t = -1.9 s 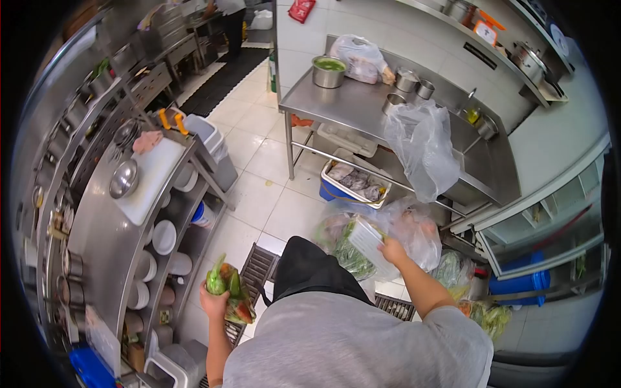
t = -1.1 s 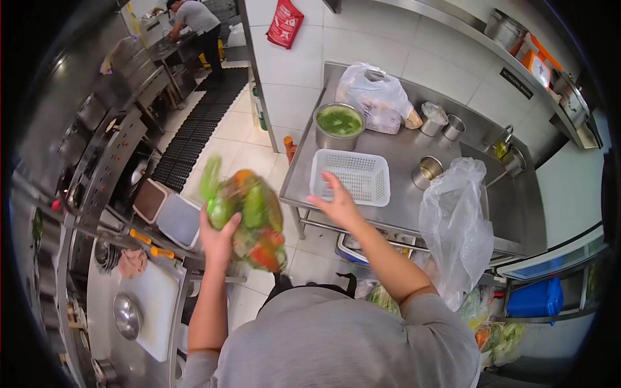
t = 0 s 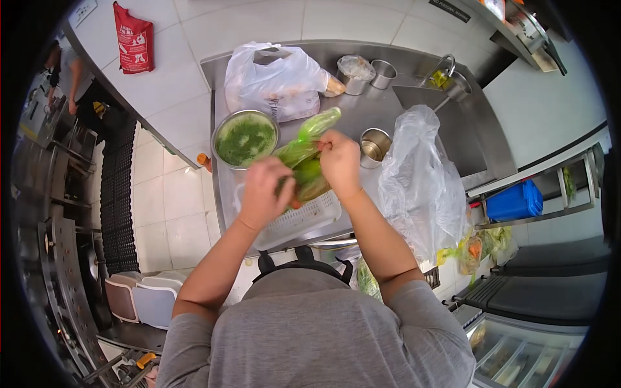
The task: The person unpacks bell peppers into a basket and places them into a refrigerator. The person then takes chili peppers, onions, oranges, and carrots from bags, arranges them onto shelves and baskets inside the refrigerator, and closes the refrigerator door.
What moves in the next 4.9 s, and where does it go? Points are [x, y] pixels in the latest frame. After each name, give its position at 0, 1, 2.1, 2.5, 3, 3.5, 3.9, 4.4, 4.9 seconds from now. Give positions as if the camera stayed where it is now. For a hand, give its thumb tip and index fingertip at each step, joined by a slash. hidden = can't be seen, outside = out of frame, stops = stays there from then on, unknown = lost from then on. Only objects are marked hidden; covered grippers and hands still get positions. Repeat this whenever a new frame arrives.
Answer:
green translucent plastic bag: [303, 165] [302, 182] [310, 196] [293, 200] [331, 188] [329, 171] [333, 162] [341, 151] [354, 135]
bunch of green and orange bell peppers: [306, 178] [306, 180] [310, 199] [291, 202] [329, 190] [327, 174] [328, 166] [338, 163] [345, 162]
left hand: [292, 184]/[289, 160] [253, 213]/[259, 206] [301, 175]/[298, 173] [261, 198]/[255, 182] [290, 171]/[290, 167] [287, 182]/[284, 179] [292, 188]/[291, 186] [288, 165]/[284, 163] [296, 139]/[293, 138]
right hand: [328, 144]/[322, 143] [294, 223]/[284, 221] [331, 188]/[335, 183] [329, 198]/[331, 182] [376, 163]/[377, 161] [364, 143]/[364, 142] [355, 125]/[355, 124] [371, 97]/[372, 95] [391, 85]/[391, 84]

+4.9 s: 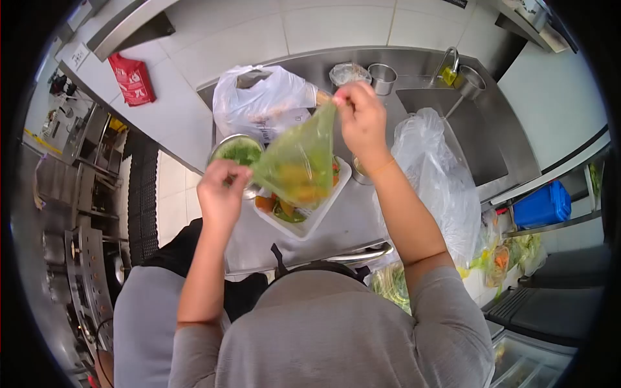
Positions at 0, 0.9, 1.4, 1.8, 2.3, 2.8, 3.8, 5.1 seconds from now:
green translucent plastic bag: [301, 163] [305, 162] [296, 167] [303, 185] [309, 184] [323, 169] [306, 159] [294, 158]
left hand: [246, 172]/[242, 172] [291, 156]/[285, 165] [307, 184]/[299, 167] [289, 178]/[284, 170] [295, 183]/[288, 165] [308, 176]/[304, 156] [288, 165]/[289, 163] [276, 150]/[278, 141]
right hand: [339, 98]/[340, 97] [330, 170]/[334, 152] [300, 163]/[298, 160] [294, 168]/[293, 163] [313, 162]/[314, 156] [311, 192]/[334, 162] [317, 142]/[317, 129] [307, 155]/[301, 140]

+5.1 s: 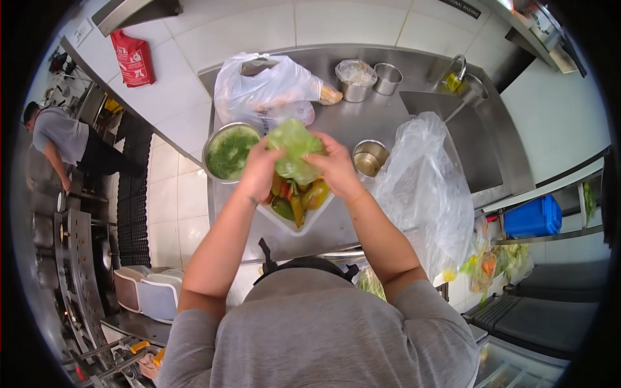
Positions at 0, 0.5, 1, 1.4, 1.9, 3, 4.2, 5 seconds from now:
white perforated plastic basket: [297, 192] [302, 177] [296, 183] [293, 181] [307, 182] [401, 361] [490, 363] [533, 316]
green translucent plastic bag: [294, 150] [341, 71] stops
bunch of green and orange bell peppers: [298, 194] [307, 178] [295, 188] [301, 182] [309, 181] [395, 349] [489, 351] [525, 314]
single green bell pepper: [278, 150] [278, 150] [274, 155] [298, 118] [337, 158] [426, 357] [502, 356] [534, 316]
left hand: [281, 142]/[284, 133] [288, 187]/[281, 160] [268, 203]/[264, 182] [267, 205]/[263, 180] [285, 212]/[283, 205] [361, 342]/[367, 335] [474, 358]/[475, 353] [526, 298]/[524, 296]
right hand: [313, 150]/[308, 134] [344, 101]/[346, 87] [279, 151]/[277, 140] [299, 129]/[314, 120] [336, 236]/[348, 228] [419, 372]/[436, 367] outside [522, 340]/[526, 338]

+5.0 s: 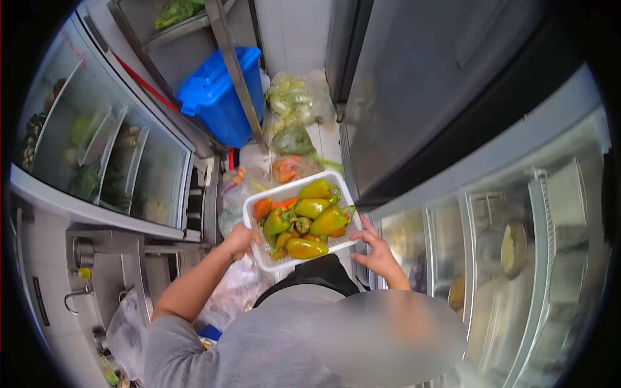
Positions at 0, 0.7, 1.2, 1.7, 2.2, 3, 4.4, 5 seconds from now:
white perforated plastic basket: [302, 221] [262, 51] [280, 15] [236, 12] hidden hidden hidden hidden
bunch of green and orange bell peppers: [302, 223] [262, 51] [281, 14] [236, 6] hidden hidden hidden hidden
single green bell pepper: [317, 190] [292, 36] [312, 0] outside hidden hidden hidden hidden
glass refrigerator door: [102, 141] [102, 141] [65, 134] [53, 180] [69, 311] [76, 346] [161, 333] [177, 327]
left hand: [257, 240]/[261, 231] [125, 61]/[115, 64] [97, 43]/[92, 48] [88, 60]/[78, 60] unknown
right hand: [352, 256]/[356, 238] [307, 55]/[313, 51] [321, 14]/[328, 9] outside unknown

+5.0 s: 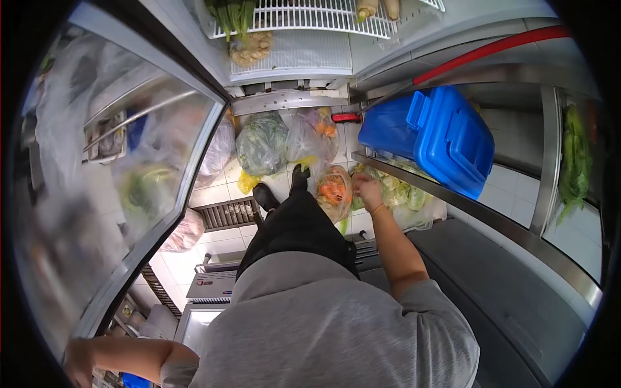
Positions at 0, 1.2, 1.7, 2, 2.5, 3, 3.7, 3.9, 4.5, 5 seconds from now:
translucent bag of oranges and onions: [312, 136] [311, 146] [303, 158] [304, 161] [320, 142] [313, 150] [323, 152] stops
small clear plastic chili bag: hidden hidden [306, 156] [308, 158] [297, 158] [265, 173] [414, 145] [447, 62] outside outside
bunch of red chili peppers: hidden hidden hidden hidden [298, 158] [266, 175] [416, 151] [449, 69] outside outside
right hand: [354, 180]/[353, 176] [285, 180]/[283, 182] [318, 153]/[317, 154] [321, 154]/[321, 157] [301, 163]/[300, 165] [311, 167]/[315, 160] [434, 159]/[443, 133] [478, 105]/[503, 62] outside outside

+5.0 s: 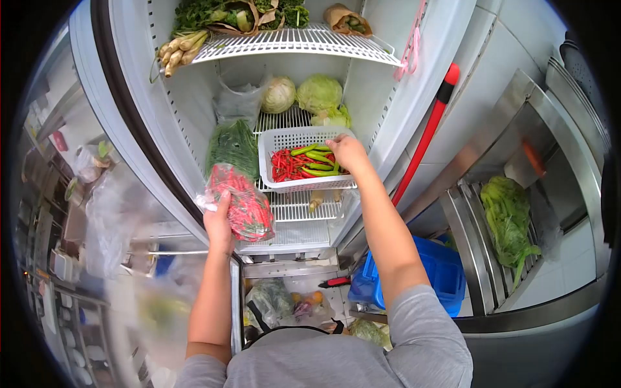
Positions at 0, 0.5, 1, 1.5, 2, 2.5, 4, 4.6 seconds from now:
small clear plastic chili bag: [239, 202] [268, 182] [262, 148] [314, 124] [314, 129] [309, 119] [328, 143] [329, 108]
bunch of red chili peppers: [242, 204] [270, 183] [265, 150] [320, 144] [319, 141] [315, 128] [330, 148] [329, 155]
white slotted basket of chilies: [307, 158] [321, 153] stops
bunch of green chili peppers: [319, 160] [291, 152] [306, 154] stops
left hand: [228, 192]/[226, 184] [245, 167]/[262, 163] [255, 135]/[258, 132] [319, 120]/[300, 110] [307, 115]/[288, 96] [281, 126]/[277, 113] [320, 107]/[316, 105] [317, 77]/[315, 74]
right hand: [325, 148]/[334, 149] [284, 136]/[299, 146] [279, 145]/[284, 125] [329, 112]/[329, 111] [312, 104]/[314, 99] [341, 101]/[339, 97] [346, 120]/[351, 121] [348, 90]/[357, 92]

